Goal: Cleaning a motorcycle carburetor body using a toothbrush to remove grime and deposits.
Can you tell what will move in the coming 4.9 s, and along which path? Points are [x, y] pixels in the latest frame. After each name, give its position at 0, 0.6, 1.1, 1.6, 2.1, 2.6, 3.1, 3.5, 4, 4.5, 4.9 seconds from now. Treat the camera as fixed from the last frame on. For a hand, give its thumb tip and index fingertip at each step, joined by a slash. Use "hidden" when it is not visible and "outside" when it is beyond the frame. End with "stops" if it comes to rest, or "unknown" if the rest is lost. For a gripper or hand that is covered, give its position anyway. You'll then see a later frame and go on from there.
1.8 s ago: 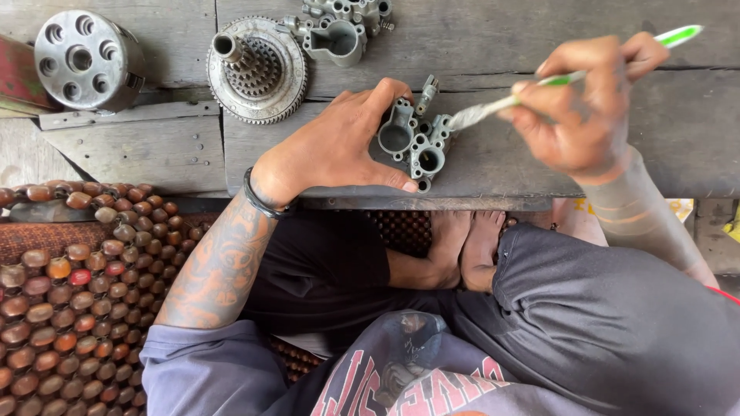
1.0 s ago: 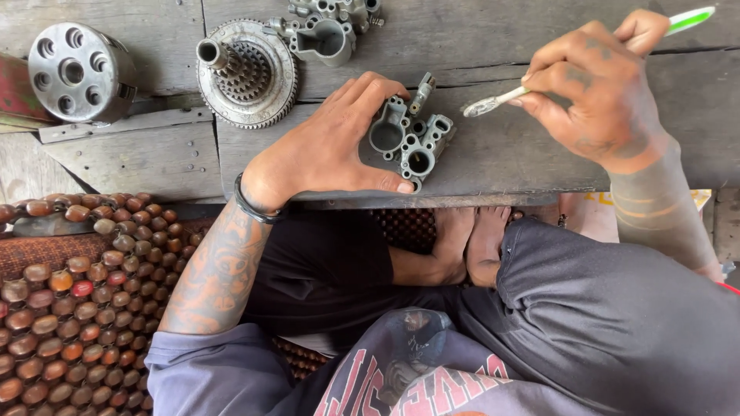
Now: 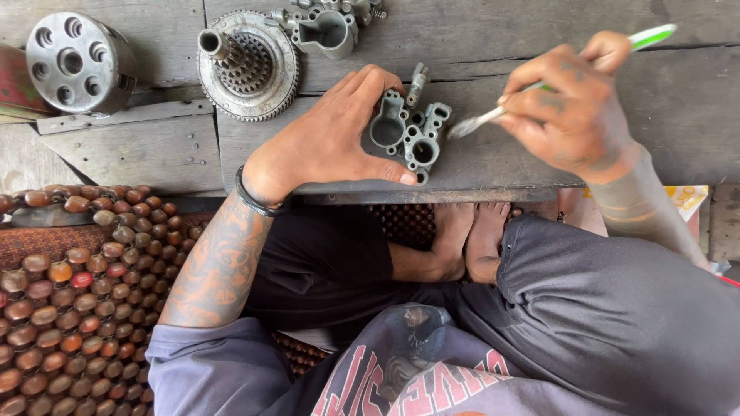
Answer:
green and white toothbrush: [561, 79] [565, 78] [560, 78] [560, 81] [560, 80] [541, 90] [575, 74] [544, 89] [552, 86] [543, 90] [547, 96]
left hand: [414, 186]/[398, 92] [413, 183]/[397, 92] [414, 184]/[396, 93] [412, 183]/[396, 94] [410, 184]/[396, 96] [413, 184]/[393, 93] [411, 182]/[395, 93] [412, 181]/[397, 92] [412, 180]/[395, 93] [441, 190]/[422, 70] [416, 140]/[416, 62]
right hand: [496, 100]/[504, 115] [499, 96]/[507, 108] [495, 99]/[508, 108] [494, 101]/[502, 109] [497, 99]/[508, 107] [479, 118]/[489, 122] [502, 97]/[517, 94] [486, 116]/[492, 117] [489, 116]/[496, 114] [484, 116]/[498, 118] [487, 110]/[506, 106]

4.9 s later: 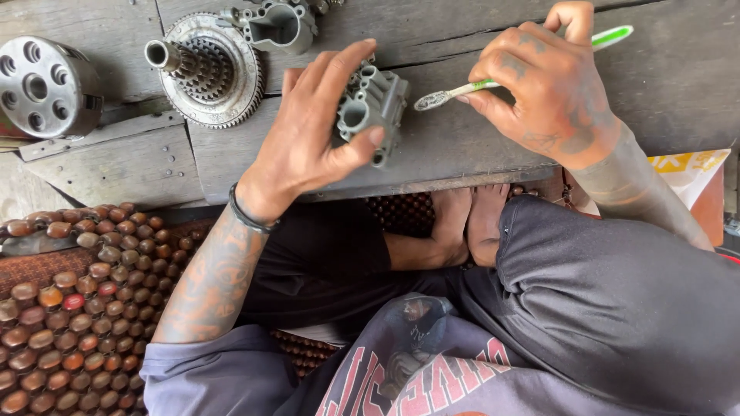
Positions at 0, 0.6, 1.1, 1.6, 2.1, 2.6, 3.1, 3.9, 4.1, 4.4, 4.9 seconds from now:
green and white toothbrush: [524, 68] [486, 105] [490, 108] [496, 105] [501, 96] [490, 104] [494, 108] [465, 122] [464, 123] [500, 109] [484, 120]
left hand: [378, 134]/[371, 46] [365, 132]/[369, 62] [371, 136]/[363, 70] [375, 137]/[364, 79] [363, 133]/[356, 82] [372, 134]/[362, 85] [376, 141]/[363, 90] [356, 121]/[358, 102] [373, 122]/[361, 98] stops
right hand: [461, 88]/[479, 84] [443, 136]/[448, 106] [430, 129]/[445, 119] [435, 126]/[451, 117] [437, 119]/[454, 105] [434, 125]/[449, 110] [440, 133]/[453, 116] [401, 141]/[416, 139] [409, 140]/[414, 137] [446, 122]/[453, 124] [430, 133]/[432, 132]

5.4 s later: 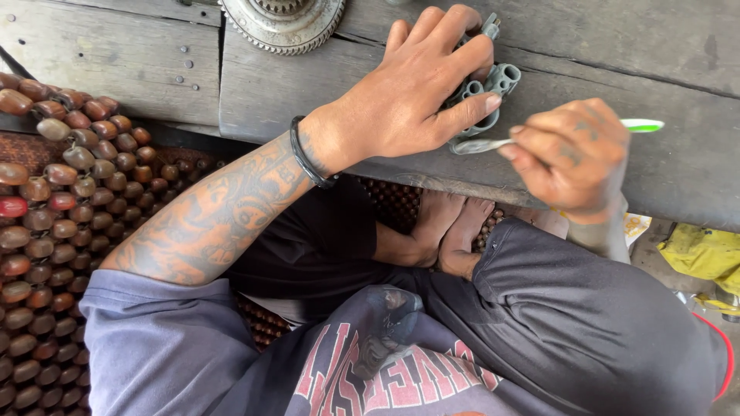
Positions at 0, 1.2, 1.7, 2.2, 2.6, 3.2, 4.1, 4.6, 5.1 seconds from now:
gray metal carburetor body: [483, 91] [465, 81] [473, 81] [477, 81] [475, 79] [476, 78] [474, 75] stops
green and white toothbrush: [556, 136] [587, 128] [557, 139] [559, 139] [572, 138] [569, 136] [579, 145] [579, 147] [580, 141]
left hand: [490, 103]/[478, 76] [491, 81]/[447, 35] [485, 97]/[488, 47] [493, 95]/[491, 42] [492, 95]/[486, 39] [493, 94]/[488, 39] [485, 78]/[485, 30] stops
right hand: [500, 138]/[514, 135] [550, 123]/[563, 118] [500, 129]/[509, 129] [499, 124]/[508, 124] [512, 119]/[525, 125] [515, 120]/[526, 121] [534, 124]/[538, 125] [536, 127]/[540, 125] [539, 123]/[546, 124]

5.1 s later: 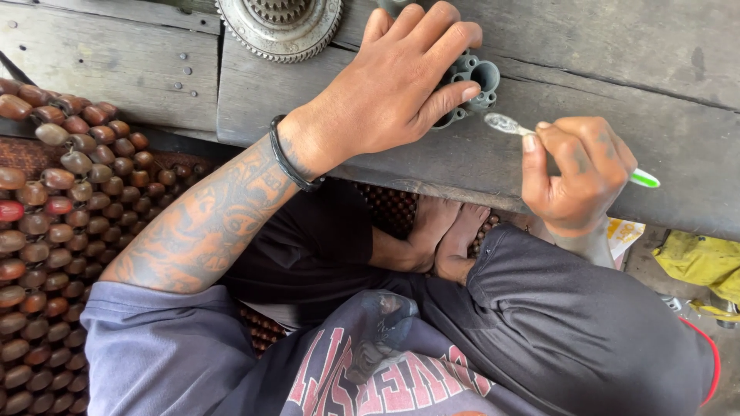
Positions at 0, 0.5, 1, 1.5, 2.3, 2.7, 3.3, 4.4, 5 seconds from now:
gray metal carburetor body: [466, 84] [466, 86] [466, 84] [471, 82] [466, 78] [467, 77] [465, 78] [489, 109] [484, 114]
green and white toothbrush: [571, 151] [550, 147] [554, 145] [590, 134] [587, 138] [585, 133] [567, 134] [575, 156] [593, 148]
left hand: [479, 90]/[475, 42] [476, 86]/[473, 42] [476, 89]/[474, 39] [481, 86]/[481, 35] [460, 131]/[480, 36] [457, 128]/[480, 37] [453, 141]/[477, 31] [456, 171]/[509, 63] [463, 167]/[508, 61]
right hand: [531, 133]/[538, 134] [509, 126]/[517, 130] [518, 132]/[530, 129] [566, 112]/[574, 111] [554, 118]/[559, 117] [549, 109]/[555, 109] [522, 116]/[532, 116] [523, 151]/[531, 146] [535, 146]/[552, 142]

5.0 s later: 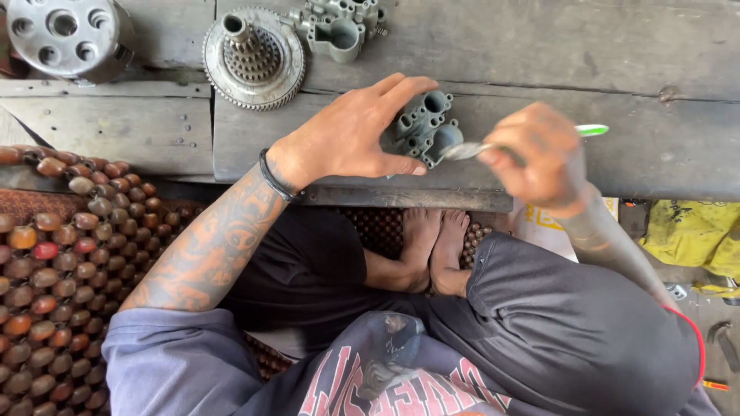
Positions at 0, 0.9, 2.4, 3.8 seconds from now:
gray metal carburetor body: [424, 127] [432, 142] [442, 173] [423, 166]
green and white toothbrush: [524, 141] [524, 113] [520, 126] [526, 161]
left hand: [418, 173]/[431, 85] [390, 183]/[427, 102] [406, 200]/[439, 136] [402, 201]/[431, 133]
right hand: [479, 148]/[490, 142] [479, 123]/[474, 116] [466, 157]/[467, 152] [455, 193]/[456, 183]

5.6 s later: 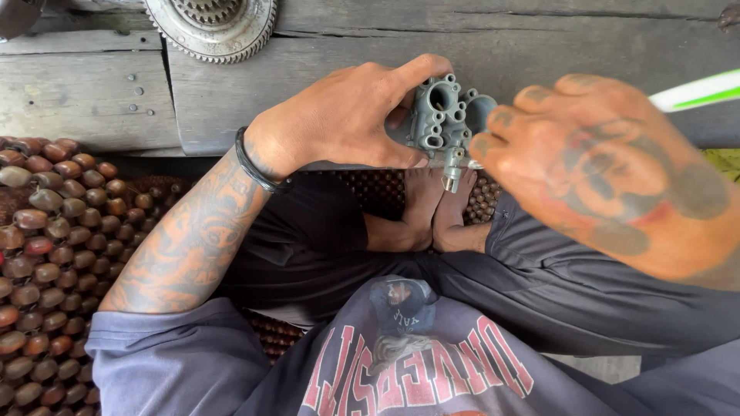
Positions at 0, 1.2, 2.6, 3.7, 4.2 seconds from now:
green and white toothbrush: [613, 116] [614, 114] [621, 61] [541, 82] [579, 30]
right hand: [514, 166]/[493, 143] [521, 142]/[527, 134] [517, 92]/[535, 91] [474, 117]/[472, 105] [484, 66]/[493, 60]

